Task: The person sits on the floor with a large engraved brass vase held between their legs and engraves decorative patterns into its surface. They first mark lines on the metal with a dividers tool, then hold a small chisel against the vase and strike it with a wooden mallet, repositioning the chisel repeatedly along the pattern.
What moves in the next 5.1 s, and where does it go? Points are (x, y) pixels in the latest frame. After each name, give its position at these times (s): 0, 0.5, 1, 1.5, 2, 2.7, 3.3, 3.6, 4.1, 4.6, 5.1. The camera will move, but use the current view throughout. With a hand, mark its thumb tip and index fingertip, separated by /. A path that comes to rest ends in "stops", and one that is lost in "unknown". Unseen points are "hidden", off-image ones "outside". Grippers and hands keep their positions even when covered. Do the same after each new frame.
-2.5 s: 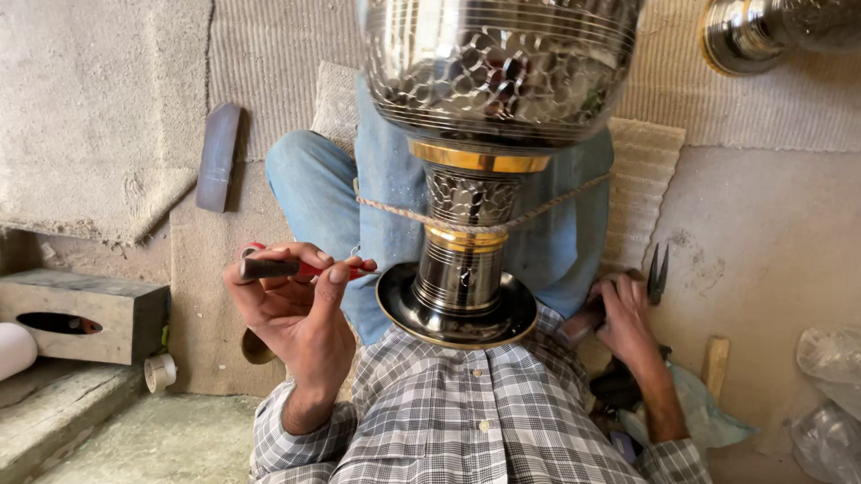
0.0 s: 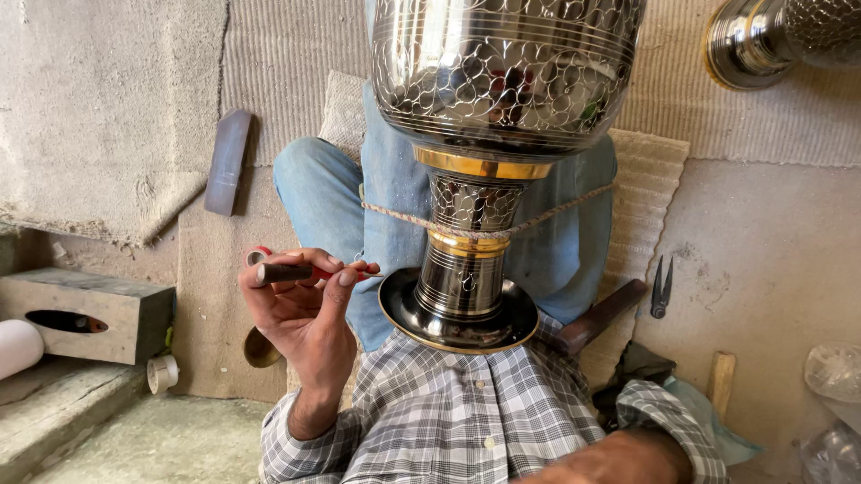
small chisel with red tape: (309, 272) (315, 269) (340, 247) (359, 228) (351, 284) (346, 269) (380, 286) (402, 253) (466, 242) (476, 242) (477, 244)
dark wooden mallet: (601, 316) (601, 316) (601, 316) (601, 316) (601, 316) (601, 316) (601, 316) (601, 316) (597, 323) (705, 231) (720, 215)
left hand: (345, 269)/(297, 259) (348, 262)/(302, 256) (369, 243)/(326, 234) (384, 228)/(345, 214) (384, 271)/(332, 268) (380, 260)/(328, 256) (405, 281)/(367, 270) (422, 270)/(397, 230) (478, 265)/(474, 210) (481, 262)/(483, 205) (480, 260)/(482, 208)

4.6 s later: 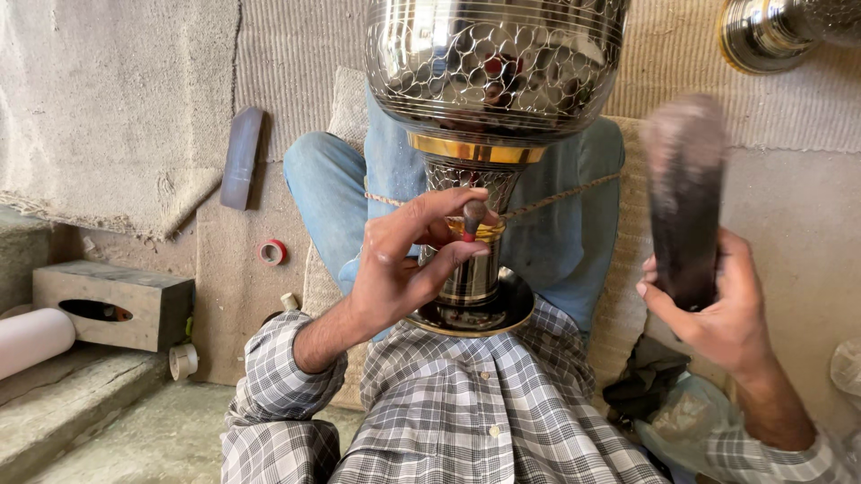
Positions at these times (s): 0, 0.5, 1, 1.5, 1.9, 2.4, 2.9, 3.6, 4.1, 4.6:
small chisel with red tape: (471, 225) (471, 226) (479, 227) (504, 238) (489, 223) (463, 232) (488, 221) (512, 237) (518, 255) (519, 275)
dark wooden mallet: (686, 202) (672, 170) (643, 184) (617, 218) (718, 127) (551, 182) (641, 177) (666, 177) (611, 242) (601, 263)
left hand: (477, 246)/(476, 187) (476, 243)/(474, 190) (482, 245)/(487, 193) (492, 248)/(523, 217) (484, 245)/(502, 193) (474, 241)/(454, 206) (480, 246)/(498, 189) (499, 257)/(534, 202) (504, 268)/(550, 230) (490, 256)/(549, 249)
right hand: (647, 287)/(693, 234) (669, 252)/(736, 172) (685, 271)/(711, 193) (652, 284)/(674, 222) (674, 260)/(718, 166) (685, 243)/(619, 166) (705, 244)/(716, 187) (650, 276)/(678, 196) (647, 295)/(669, 249) (634, 310)/(663, 266)

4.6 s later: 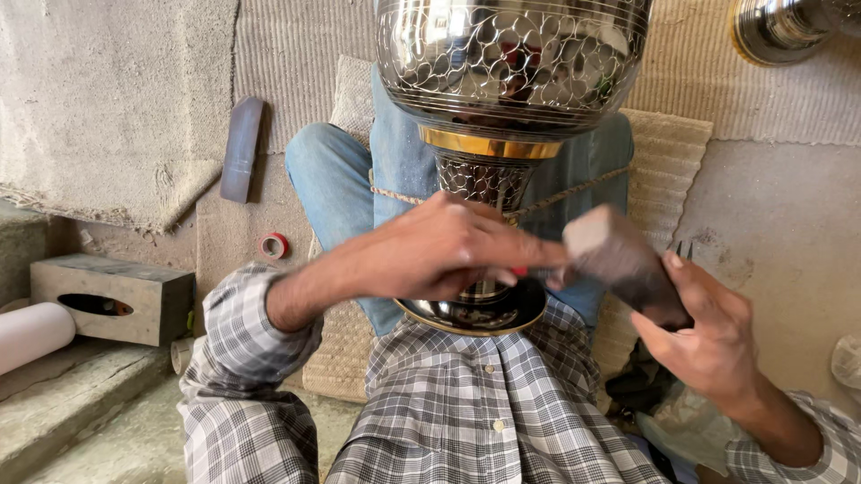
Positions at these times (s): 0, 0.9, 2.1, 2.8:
small chisel with red tape: (533, 273) (477, 223) (464, 226) (501, 224)
dark wooden mallet: (628, 266) (625, 130) (609, 182) (625, 185)
left hand: (501, 253)/(565, 247) (483, 244)/(475, 195) (483, 242)/(448, 213) (501, 245)/(499, 206)
right hand: (644, 306)/(678, 263) (691, 225)/(656, 131) (719, 233)/(660, 151) (714, 243)/(686, 154)

